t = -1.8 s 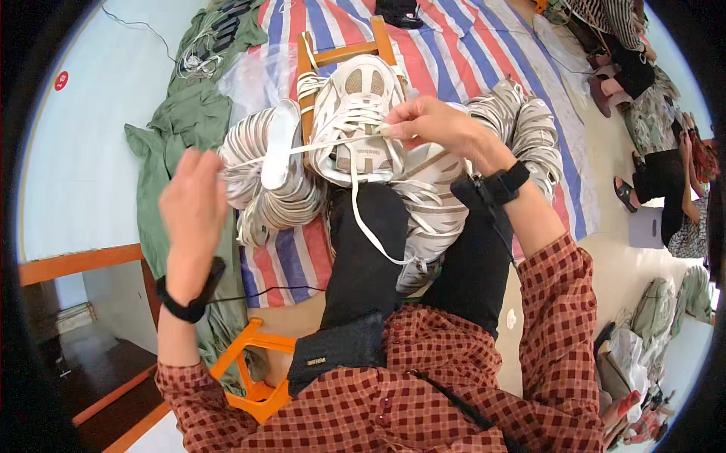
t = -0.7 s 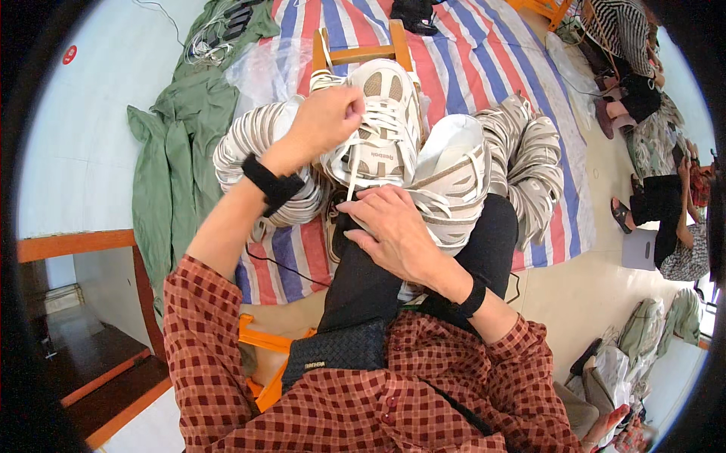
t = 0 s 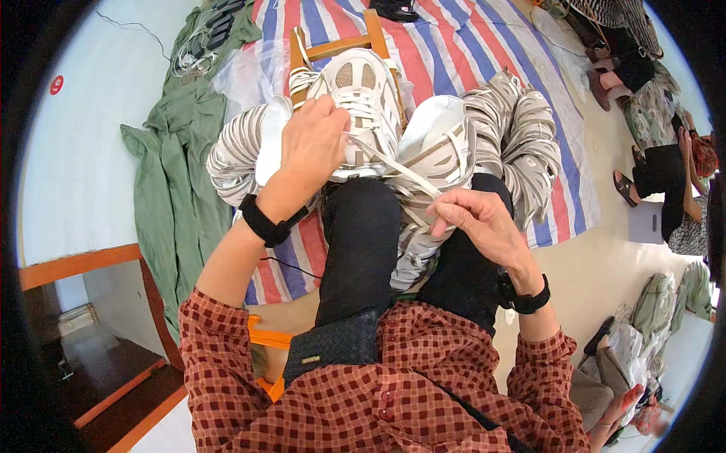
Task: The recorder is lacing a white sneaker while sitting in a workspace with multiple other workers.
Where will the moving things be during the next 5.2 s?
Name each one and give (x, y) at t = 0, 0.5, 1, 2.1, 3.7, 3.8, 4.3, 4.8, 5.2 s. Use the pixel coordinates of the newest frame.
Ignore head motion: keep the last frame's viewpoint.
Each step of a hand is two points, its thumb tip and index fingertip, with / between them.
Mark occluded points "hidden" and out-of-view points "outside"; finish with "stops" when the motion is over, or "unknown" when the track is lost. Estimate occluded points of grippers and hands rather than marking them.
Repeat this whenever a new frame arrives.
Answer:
white shoelace: (370, 147) (386, 133) (376, 118) (357, 118) (349, 114) (351, 113) (369, 105) (357, 110) (355, 119)
left hand: (348, 129)/(344, 121) (312, 123)/(313, 120) (276, 124)/(275, 118) (336, 168)/(342, 157) (298, 134)/(298, 124) (316, 129)/(314, 116) (338, 132)/(354, 118) (325, 128)/(321, 127) (290, 119)/(297, 114)
right hand: (445, 204)/(433, 215) (533, 172)/(518, 173) (601, 149)/(592, 127) (390, 135)/(395, 132) (393, 146)/(387, 129) (393, 149)/(383, 137) (358, 182)/(349, 171) (338, 144)/(334, 137) (331, 168)/(337, 172)

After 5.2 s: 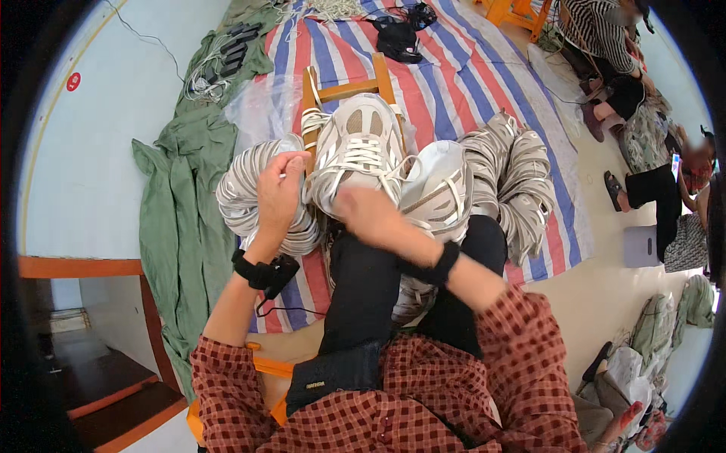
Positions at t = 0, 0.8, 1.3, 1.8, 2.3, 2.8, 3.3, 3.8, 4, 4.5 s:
white shoelace: (361, 164) (369, 187) (367, 165) (360, 153) (357, 186) (359, 166) (373, 159) (380, 161) (362, 177) (341, 178)
left hand: (301, 162)/(307, 157) (324, 145)/(328, 137) (362, 198)/(358, 183) (371, 195)/(368, 186) (224, 270)/(224, 264) (337, 163)/(329, 157) (349, 174)/(355, 170) (368, 188)/(370, 175) (371, 184)/(372, 173) (200, 148)/(213, 140)
right hand: (337, 209)/(342, 213) (518, 306)/(507, 307) (396, 209)/(394, 201) (391, 173)/(392, 163) (394, 165)/(400, 156) (385, 169)/(398, 173) (370, 219)/(380, 206) (384, 236)/(380, 226) (390, 298)/(368, 298) (398, 292)/(406, 288)

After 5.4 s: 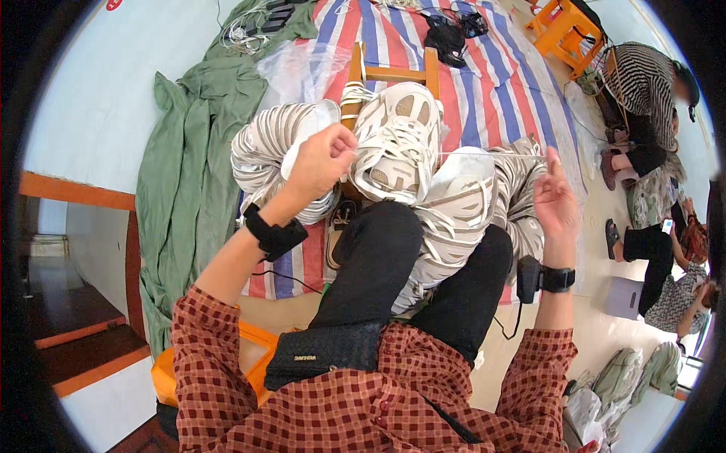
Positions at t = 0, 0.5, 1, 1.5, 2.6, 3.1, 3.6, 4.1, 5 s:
white and beige sneaker upper: (398, 143) (402, 141) (408, 144) (408, 141) (408, 143) (398, 139) (389, 141) (402, 144) (440, 129)
white shoelace: (397, 145) (410, 151) (406, 144) (400, 146) (403, 155) (395, 155) (380, 160) (413, 154) (408, 225)
stack of laced sneaker uppers: (449, 222) (449, 222) (449, 222) (449, 222) (449, 222) (449, 222) (449, 222) (453, 231) (435, 223)
left hand: (351, 150)/(354, 149) (380, 159)/(387, 151) (369, 158)/(381, 149) (392, 185)/(395, 182) (405, 247)/(398, 248) (386, 282)/(385, 279) (324, 186)/(324, 149) (389, 170)/(364, 148) (412, 150)/(412, 135)
right hand: (561, 169)/(555, 154) (558, 163)/(553, 161) (443, 168)/(440, 163) (433, 171)/(435, 175) (435, 171)/(437, 164) (413, 178)/(419, 171) (409, 208)/(416, 204) (431, 229)/(432, 226) (426, 154)/(420, 143)

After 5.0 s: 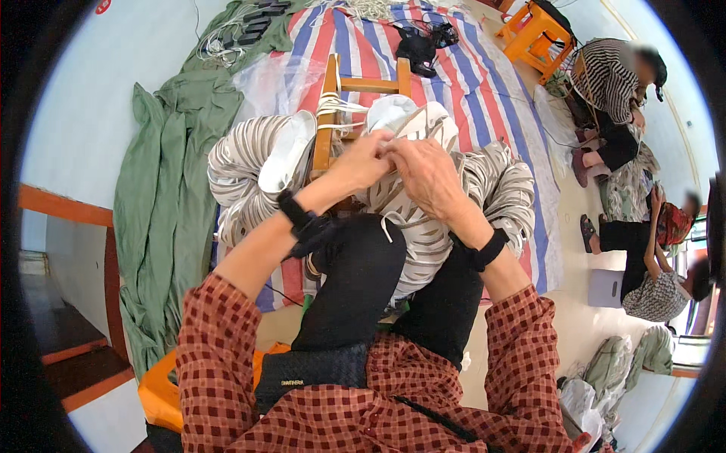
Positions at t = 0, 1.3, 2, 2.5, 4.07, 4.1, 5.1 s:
white and beige sneaker upper: (414, 134) (436, 170) stops
white and beige sneaker upper: (286, 153) (365, 141) (363, 146) (366, 146) (360, 152) (361, 151) (350, 151)
white shoelace: hidden hidden hidden hidden (406, 115) (406, 115) (377, 81)
left hand: (387, 156)/(387, 142) (334, 187)/(320, 153) (334, 154)/(345, 145) (348, 173)/(344, 145) (323, 191)/(314, 157) (324, 193)/(314, 158) (312, 189)/(307, 153)
right hand: (401, 159)/(396, 147) (363, 157)/(371, 146) (344, 184)/(356, 187) (348, 236)/(348, 214) (421, 119)/(422, 119) (420, 118)/(423, 119) (399, 76)/(400, 77)

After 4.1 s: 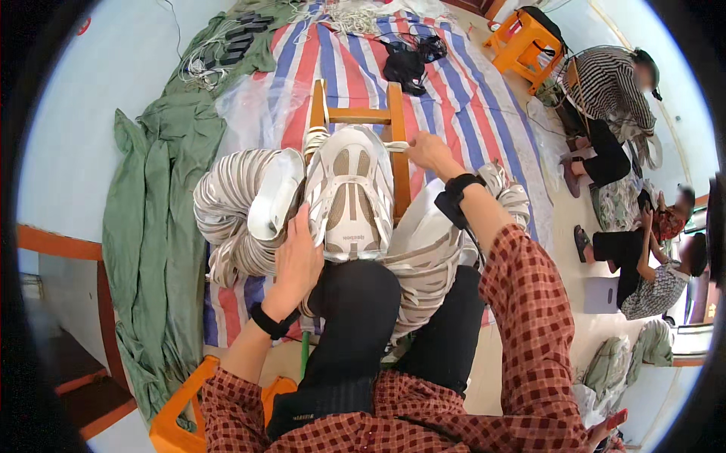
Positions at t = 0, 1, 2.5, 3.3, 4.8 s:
white and beige sneaker upper: (351, 194) (336, 191) (359, 188) (351, 191) (348, 196)
white shoelace: (396, 146) (365, 116) (352, 295) (356, 306) (348, 309)
left hand: (315, 241)/(302, 205) (302, 238)/(293, 200) (82, 298)/(82, 284) (311, 187)/(303, 165) (344, 177)/(347, 161)
right hand: (411, 150)/(413, 148) (389, 109)/(390, 108) (567, 268)/(564, 248) (387, 183)/(386, 187) (362, 184)/(364, 181)

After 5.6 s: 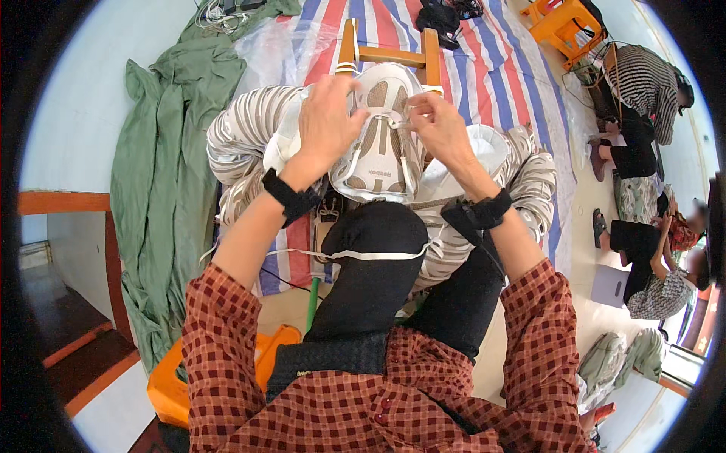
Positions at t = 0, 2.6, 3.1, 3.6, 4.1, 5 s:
white and beige sneaker upper: (379, 136) (362, 135) (375, 127) (370, 127) (373, 134) (381, 125)
white shoelace: (363, 255) (372, 126) (357, 119) (346, 129) (356, 107) (413, 123)
left hand: (363, 110)/(356, 90) (78, 163)/(80, 161) (391, 159)/(386, 161) (396, 149)/(396, 148) (345, 120)/(341, 123) (359, 131)/(363, 115)
right hand: (415, 114)/(411, 105) (572, 161)/(565, 156) (406, 118)/(404, 117) (398, 124)/(401, 121) (378, 105)/(376, 89) (388, 176)/(398, 152)

